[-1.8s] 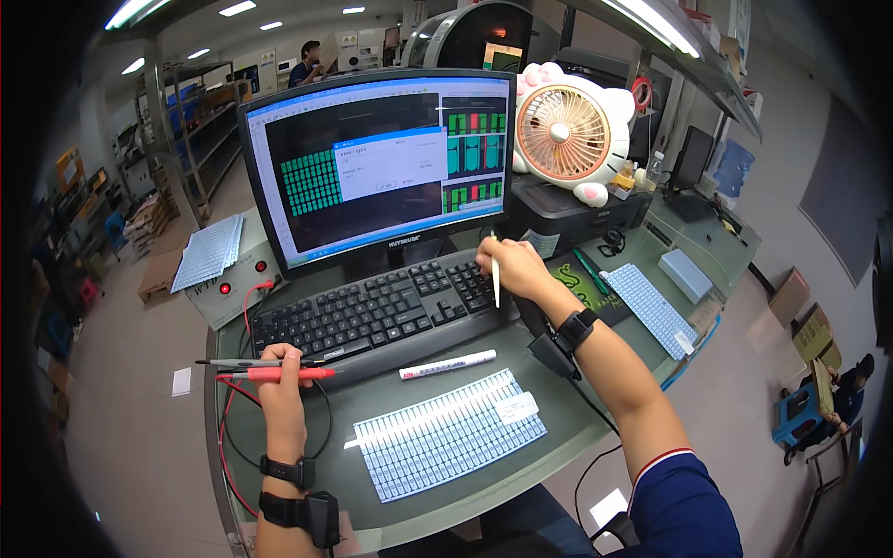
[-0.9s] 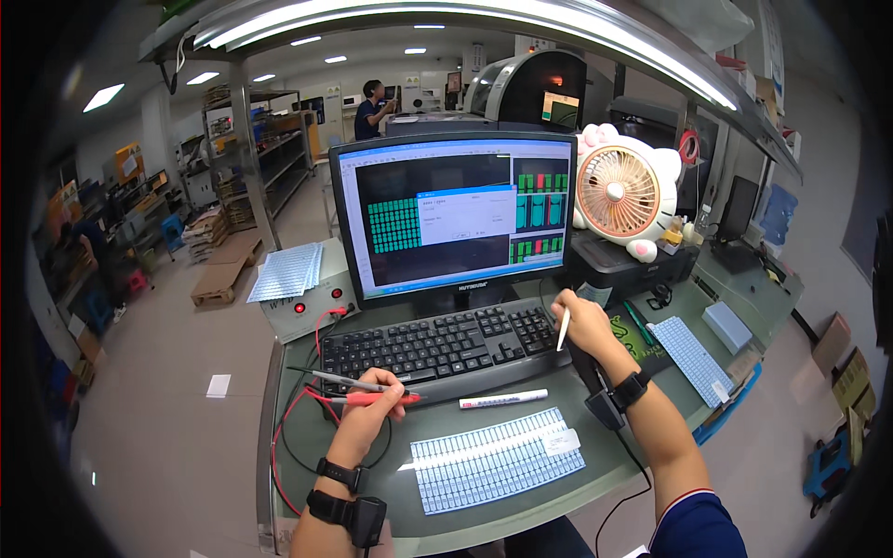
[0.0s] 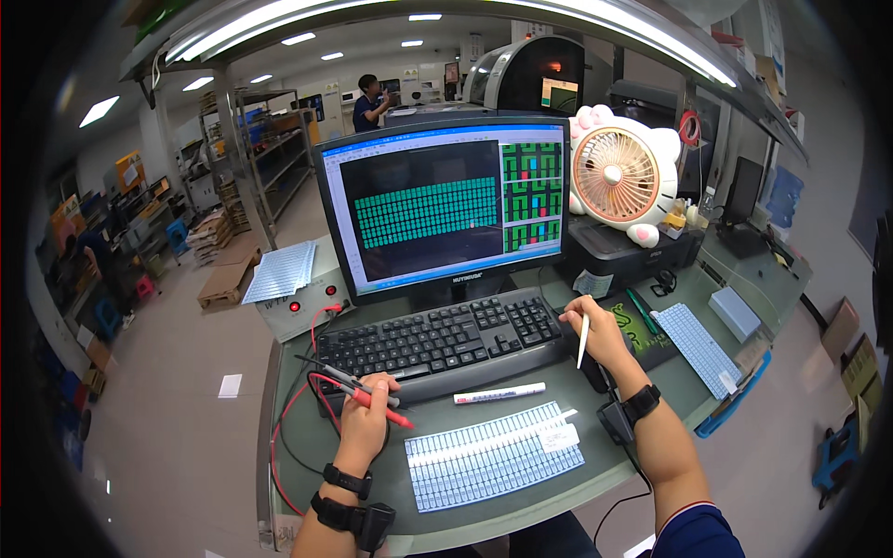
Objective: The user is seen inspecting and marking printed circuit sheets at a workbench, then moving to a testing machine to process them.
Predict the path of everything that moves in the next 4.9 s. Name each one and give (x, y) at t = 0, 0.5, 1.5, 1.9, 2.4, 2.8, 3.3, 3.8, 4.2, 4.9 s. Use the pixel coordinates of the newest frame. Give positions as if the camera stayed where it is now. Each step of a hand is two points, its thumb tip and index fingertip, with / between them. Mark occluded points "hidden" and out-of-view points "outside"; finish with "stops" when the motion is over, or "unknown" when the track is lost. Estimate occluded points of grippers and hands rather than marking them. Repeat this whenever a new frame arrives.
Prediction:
red test probe: (378, 407) (375, 404) (418, 450) (474, 442) (472, 443) (482, 445) stops
grey test probe: (357, 386) (353, 384) (418, 422) (542, 413) (561, 397) (561, 397) (561, 401) (557, 403) (557, 405) (504, 412)
white pen-shaped scraper: (583, 339) (575, 352) (581, 392) (577, 389) (593, 391) (594, 393) (597, 396) (593, 402) (594, 406) (580, 409)
black computer mouse: (597, 368) (596, 369) (608, 341) stops
left hand: (379, 383)/(395, 392) (375, 381)/(393, 386) (445, 431)/(453, 456) (504, 428)/(500, 450) (498, 443)/(491, 438) (507, 447)/(497, 438) (507, 448)/(499, 437) (512, 448)/(500, 437) (511, 447)/(500, 438) (512, 447)/(513, 441)
right hand: (570, 314)/(571, 311) (561, 326)/(562, 321) (548, 363)/(542, 363) (531, 402)/(534, 404) (547, 402)/(563, 397) (547, 403)/(563, 398) (546, 405)/(562, 401) (544, 409)/(556, 406) (545, 413)/(557, 409) (531, 411)/(522, 406)

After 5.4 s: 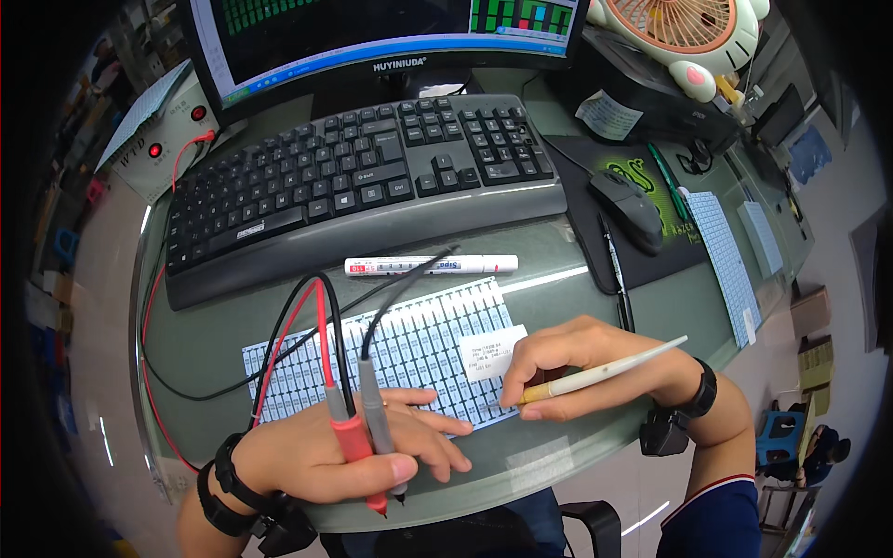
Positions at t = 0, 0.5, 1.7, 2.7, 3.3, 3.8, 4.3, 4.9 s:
red test probe: (357, 449) (361, 446) (376, 447) stops
grey test probe: (377, 421) (382, 416) (396, 413) stops
white pen-shaped scraper: (597, 374) (587, 355) stops
left hand: (411, 468)/(444, 478) (418, 466)/(448, 475) (434, 456)/(463, 458) stops
right hand: (533, 420)/(520, 401) (521, 412)/(523, 391) stops

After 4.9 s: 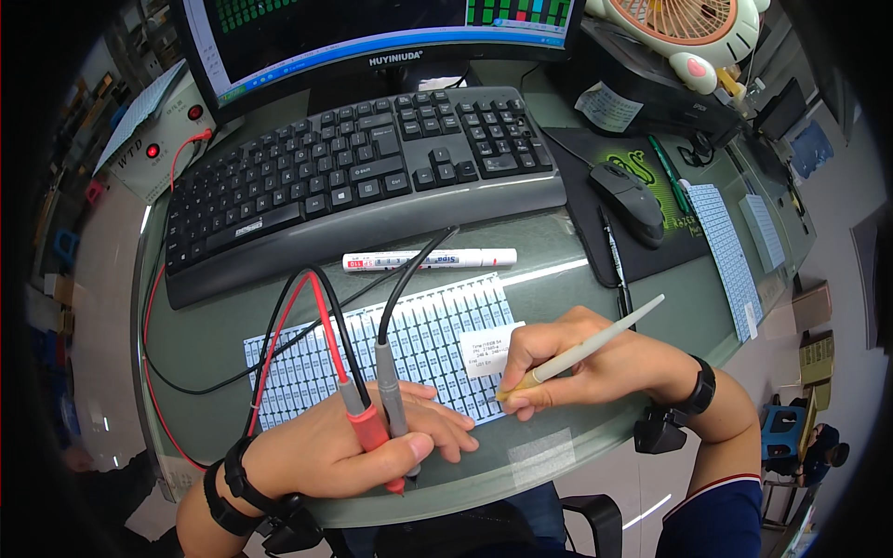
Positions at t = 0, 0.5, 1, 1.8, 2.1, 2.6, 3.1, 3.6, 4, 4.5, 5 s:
red test probe: (373, 438) (373, 429) (388, 396) (395, 360) (396, 362) (397, 361) (397, 361) (398, 356) (340, 310) (216, 248) (255, 312)
grey test probe: (393, 407) (391, 399) (419, 397) (544, 308) (545, 309) (544, 310) (545, 310) (544, 311) (354, 254) (256, 230) (249, 264)
white pen-shaped scraper: (580, 349) (590, 352) (552, 398) (594, 344) (594, 347) (594, 350) (597, 350) (593, 355) (577, 347) (500, 210) (513, 228)
left hand: (429, 446)/(458, 454) (425, 437)/(453, 450) (443, 415)/(432, 448) (455, 376)/(442, 353) (458, 380)/(443, 354) (455, 375)/(440, 350) (457, 375)/(440, 351) (456, 379)/(449, 338) (379, 335)/(369, 345) (239, 275)/(221, 265) (213, 253)/(200, 230)
right hand: (517, 407)/(521, 393) (519, 407)/(515, 398) (449, 388)/(431, 368) (517, 311)/(535, 305) (515, 314)/(536, 307) (514, 317)/(534, 308) (517, 311)/(535, 306) (513, 316)/(535, 306) (503, 313)/(509, 298) (567, 210)/(575, 200) (511, 391)/(506, 361)

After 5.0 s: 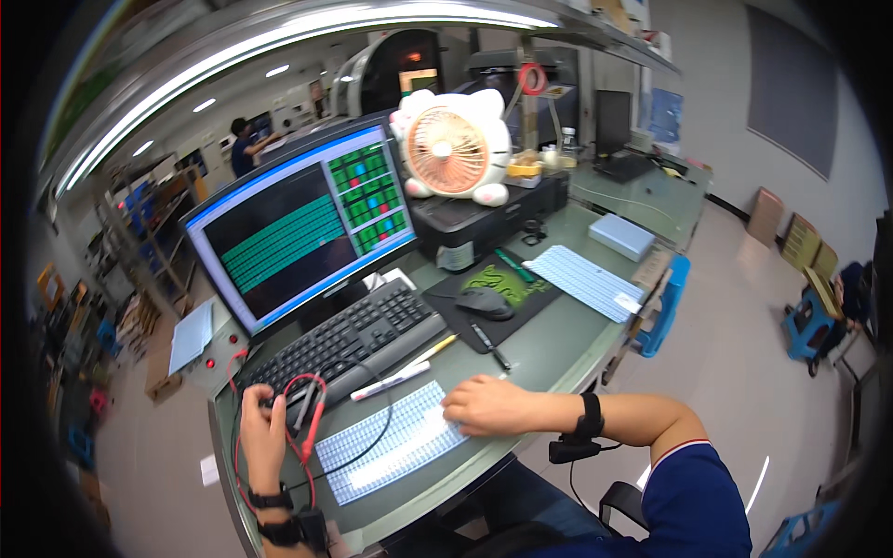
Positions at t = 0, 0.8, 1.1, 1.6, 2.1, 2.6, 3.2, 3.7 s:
stack of light blue circuit sheets: (587, 280) (588, 289) (598, 303) (622, 269) (592, 227) (416, 277) (247, 430) (181, 546)
left hand: (285, 405)/(273, 397) (423, 557)/(425, 549) (439, 551)/(441, 541) outside outside outside outside outside/(212, 543)
right hand: (465, 431)/(452, 415) (593, 318)/(596, 286) (613, 345)/(611, 306) (662, 286)/(656, 276) (649, 245)/(642, 234) (478, 277)/(467, 269) (303, 415)/(303, 407) (241, 555)/(201, 537)

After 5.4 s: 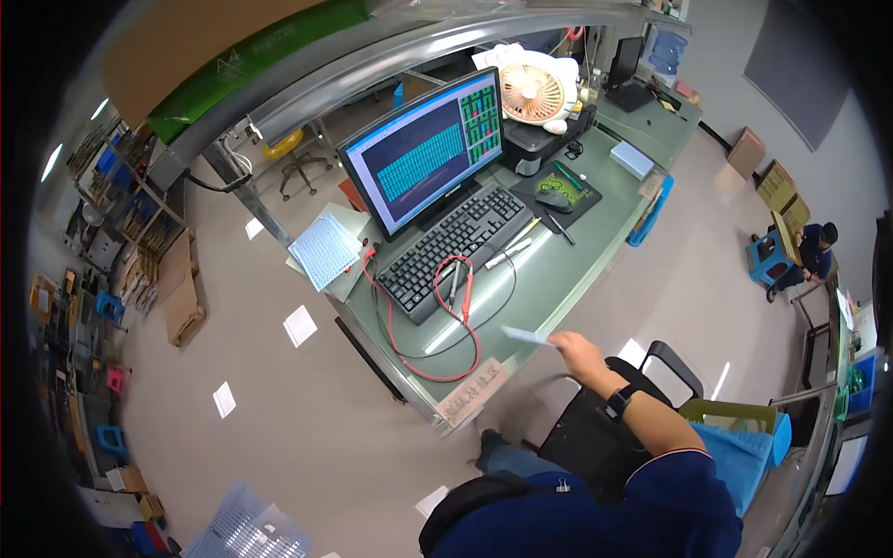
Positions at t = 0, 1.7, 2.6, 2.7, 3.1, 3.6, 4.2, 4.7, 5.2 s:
single circuit sheet with white label: (527, 336) (500, 408) (305, 366) (289, 361) (240, 342) (166, 334) (173, 319) (134, 300) (143, 295)
stack of light blue circuit sheets: (251, 530) (209, 530) (150, 518) (148, 512) (112, 511) (95, 456) (82, 389) (82, 356) (86, 318)
left hand: outside/(244, 550) (203, 548)/(200, 530) (153, 530)/(153, 523) (149, 522)/(150, 516) (119, 515)/(115, 516) (96, 468)/(100, 471) (80, 396)/(83, 396) (77, 372)/(82, 371) (76, 337)/(81, 337)
right hand: (561, 354)/(548, 341) (512, 410)/(497, 408) (312, 352)/(310, 351) (294, 350)/(294, 349) (229, 330)/(230, 328) (161, 330)/(165, 330) (170, 318)/(173, 316) (131, 301)/(135, 298) (140, 295)/(143, 296)

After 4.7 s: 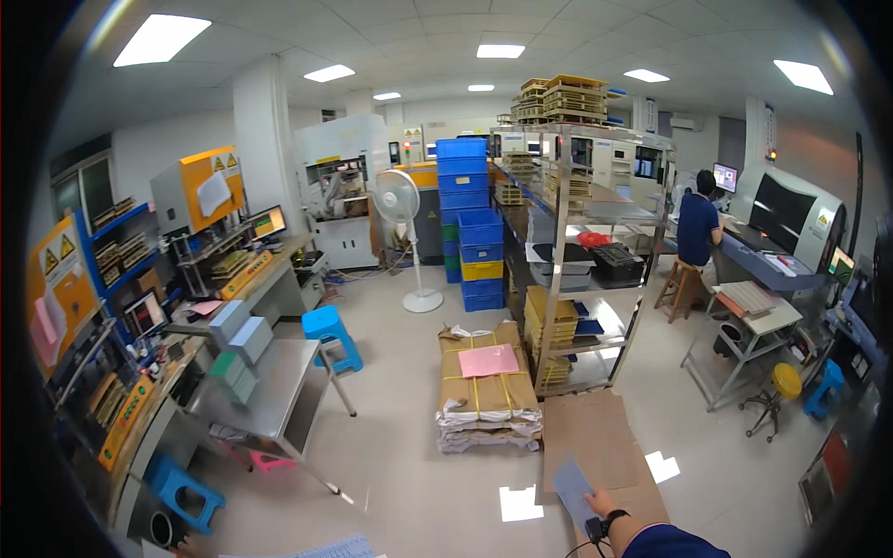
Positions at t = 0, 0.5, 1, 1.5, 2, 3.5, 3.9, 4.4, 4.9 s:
single circuit sheet with white label: (575, 490) (534, 458) (454, 369) (485, 374) (403, 292) (392, 297) (361, 289) (302, 273) (267, 263)
stack of light blue circuit sheets: (328, 550) (343, 397) (326, 339) (316, 297) hidden (277, 275) (275, 287) (280, 267) (265, 285)
left hand: outside (280, 419)/(296, 425) (296, 320)/(308, 321) (310, 298)/(312, 303) (336, 258)/(342, 259) (275, 276)/(279, 281) (284, 282)/(274, 290) (282, 261)/(279, 269) (267, 283)/(265, 288)
right hand: (585, 496)/(589, 492) (540, 462)/(544, 466) (457, 369)/(463, 368) (483, 362)/(489, 362) (406, 288)/(409, 291) (394, 294)/(398, 295) (363, 284)/(365, 285) (305, 269)/(306, 270) (275, 258)/(271, 258)

